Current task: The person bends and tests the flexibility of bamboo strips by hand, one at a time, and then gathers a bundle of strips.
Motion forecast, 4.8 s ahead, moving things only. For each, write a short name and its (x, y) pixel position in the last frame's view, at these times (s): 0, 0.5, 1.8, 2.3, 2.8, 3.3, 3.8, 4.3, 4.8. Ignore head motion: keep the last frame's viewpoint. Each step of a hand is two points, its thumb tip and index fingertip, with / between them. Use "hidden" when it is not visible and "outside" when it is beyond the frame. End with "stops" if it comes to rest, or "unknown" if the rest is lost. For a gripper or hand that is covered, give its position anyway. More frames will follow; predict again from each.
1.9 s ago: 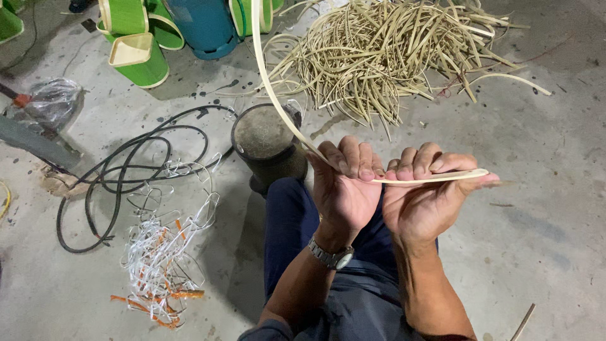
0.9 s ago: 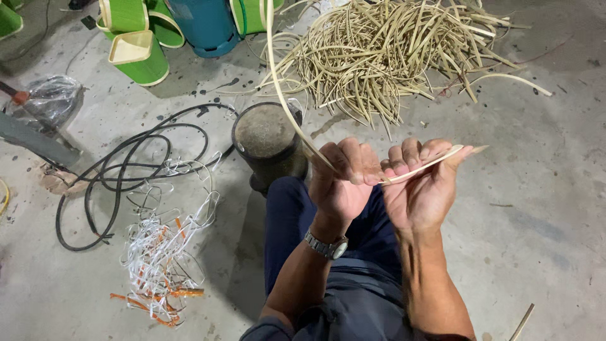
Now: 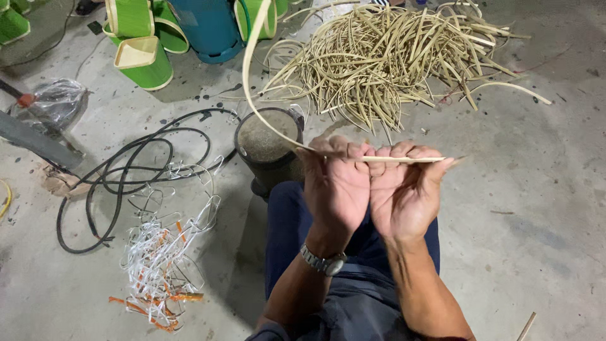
long curved bamboo strip: (284, 137) (275, 123) (283, 128) (290, 128) (300, 118) (303, 116) (285, 122) (294, 126) (300, 124)
left hand: (299, 147)/(325, 149) (278, 133)/(305, 150) (288, 142)/(317, 173) (292, 140)/(319, 169) (301, 133)/(326, 161) (306, 131)/(328, 159) (312, 141)/(335, 135) (306, 145)/(338, 160) (311, 143)/(341, 163)
right hand: (454, 162)/(416, 162) (437, 183)/(406, 162) (465, 178)/(412, 185) (459, 171)/(410, 183) (456, 166)/(414, 179) (449, 160)/(410, 170) (444, 157)/(415, 158) (438, 157)/(410, 166) (439, 156)/(413, 165)

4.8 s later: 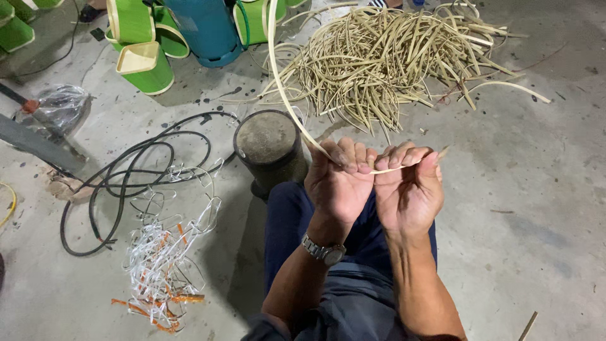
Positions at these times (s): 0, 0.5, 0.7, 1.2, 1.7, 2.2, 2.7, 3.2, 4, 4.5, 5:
long curved bamboo strip: (298, 125) (286, 130) (295, 131) (299, 133) (288, 122) (327, 177) (304, 138) (294, 140) (302, 135) (304, 129) (282, 133)
left hand: (310, 144)/(340, 164) (301, 145)/(324, 154) (304, 146)/(329, 165) (303, 148)/(329, 166) (293, 135)/(314, 147) (303, 186)/(305, 202) (313, 170)/(322, 159) (320, 147)/(338, 143) (310, 153)/(344, 153) (314, 141)/(339, 147) (324, 144)/(345, 144)
right hand: (438, 156)/(412, 165) (442, 151)/(417, 156) (443, 149)/(417, 157) (439, 148)/(413, 159) (414, 163)/(392, 161) (498, 118)/(458, 114) (457, 134)/(443, 133) (438, 149)/(425, 141) (491, 167)/(451, 165) (484, 169)/(445, 165) (483, 133)/(458, 130)

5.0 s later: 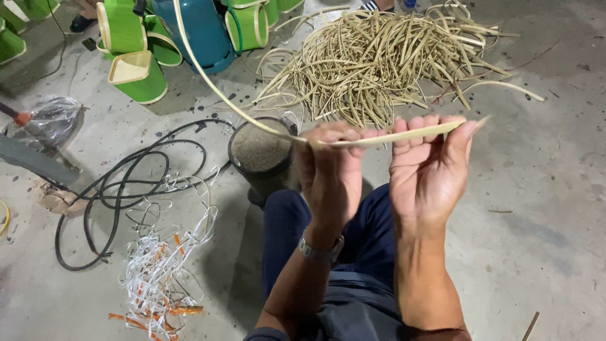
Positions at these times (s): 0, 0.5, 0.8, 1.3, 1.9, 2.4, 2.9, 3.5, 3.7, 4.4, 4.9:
long curved bamboo strip: (275, 133) (249, 173) (266, 156) (281, 139) (290, 134) (300, 132) (296, 136) (304, 134) stops
left hand: (317, 143)/(338, 142) (312, 185)/(337, 168) (302, 178)/(329, 170) (297, 163)/(324, 151) (301, 155)/(327, 154) (305, 151)/(330, 158) (299, 150)/(327, 160) (303, 146)/(329, 156) (302, 146)/(327, 154) (300, 148)/(323, 155) (304, 150)/(328, 158)
right hand: (476, 128)/(451, 125) (466, 140)/(437, 146) (465, 150)/(432, 159) (468, 160)/(426, 165) (465, 162)/(425, 168) (469, 165)/(429, 171) (466, 174)/(423, 178) (466, 180)/(423, 184) (463, 179)/(420, 184) (452, 173)/(413, 180) (459, 166)/(421, 178)

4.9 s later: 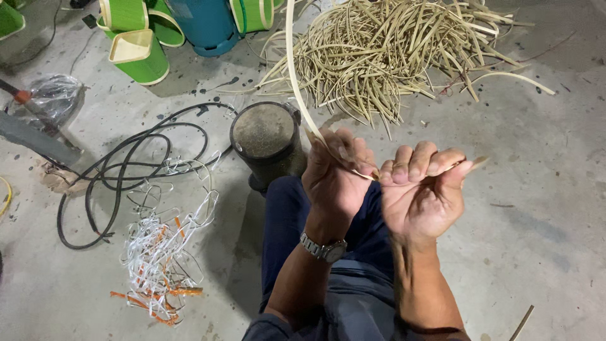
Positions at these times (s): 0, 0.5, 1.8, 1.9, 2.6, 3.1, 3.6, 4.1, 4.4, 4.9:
long curved bamboo strip: (311, 123) (311, 121) (296, 120) (292, 119) (312, 125) (318, 127) (278, 116) (295, 111) stops
left hand: (312, 143)/(336, 152) (313, 144)/(341, 153) (319, 139)/(341, 137) (316, 138)/(337, 135) (314, 141)/(341, 144) (315, 140)/(343, 156) (292, 129)/(313, 143) (298, 118)/(308, 138) (300, 116)/(309, 136) (302, 117)/(317, 134)
right hand: (471, 165)/(431, 176) (465, 156)/(429, 170) (470, 146)/(443, 146) (466, 144)/(439, 142) (468, 148)/(439, 155) (467, 144)/(437, 158) (435, 151)/(399, 154) (419, 163)/(384, 170) (415, 166)/(380, 173) (424, 163)/(392, 161)

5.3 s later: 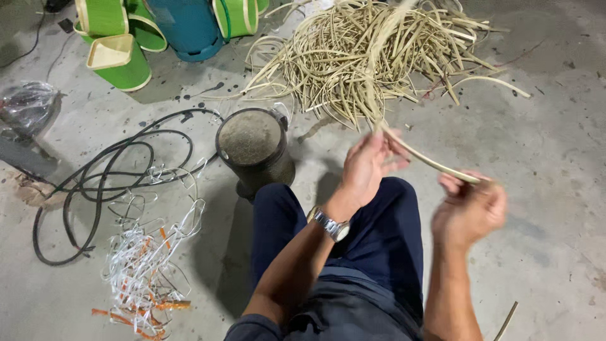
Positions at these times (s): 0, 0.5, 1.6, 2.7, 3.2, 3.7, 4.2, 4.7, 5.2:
long curved bamboo strip: (376, 109) (479, 5) hidden hidden hidden hidden hidden hidden hidden
small bundle of bamboo strips: (507, 322) (507, 322) (507, 322) outside (485, 309) (463, 295) (435, 273) (432, 267) (433, 265)
left hand: (363, 133)/(384, 141) (311, 202)/(320, 205) (319, 228)/(324, 234) (331, 225)/(332, 231) (325, 227)/(321, 232) (328, 224)/(324, 232) (330, 225)/(329, 232) (327, 224)/(326, 231) (323, 225)/(324, 232)
right hand: (491, 184)/(475, 184) (529, 84)/(526, 74) (404, 324)/(405, 318) outside (450, 249)/(456, 254) (444, 301)/(466, 293) (412, 268)/(425, 267) (416, 261)/(422, 259) (408, 252)/(417, 254)

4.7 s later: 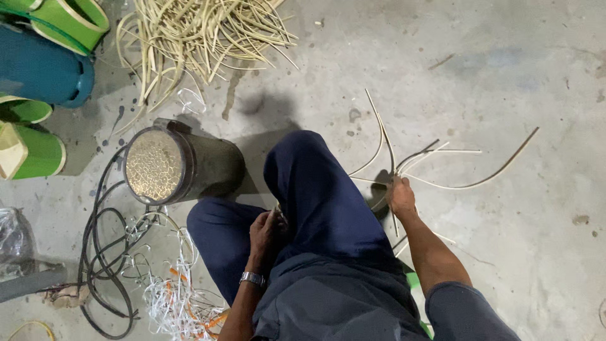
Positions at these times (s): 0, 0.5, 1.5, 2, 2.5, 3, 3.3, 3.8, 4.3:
thin curved bamboo strip: (378, 153) (386, 148) (314, 106) (216, 188) (178, 196) (149, 211) (140, 209) (127, 199) (137, 201)
small bundle of bamboo strips: (402, 175) (405, 170) outside stops
left hand: (275, 209)/(281, 213) (273, 212)/(281, 214) (238, 216)/(240, 187) (137, 250)/(142, 237) (97, 284)/(93, 247) (59, 327)/(60, 305) (44, 338)/outside (51, 310)/(49, 306) outside
right hand: (386, 177)/(392, 170) (376, 171)/(387, 165) (260, 160)/(262, 150) (254, 159)/(245, 127) (223, 180)/(223, 179) (211, 240)/(179, 256) (240, 296)/(187, 297) (229, 258)/(180, 260) (261, 244)/(202, 267)

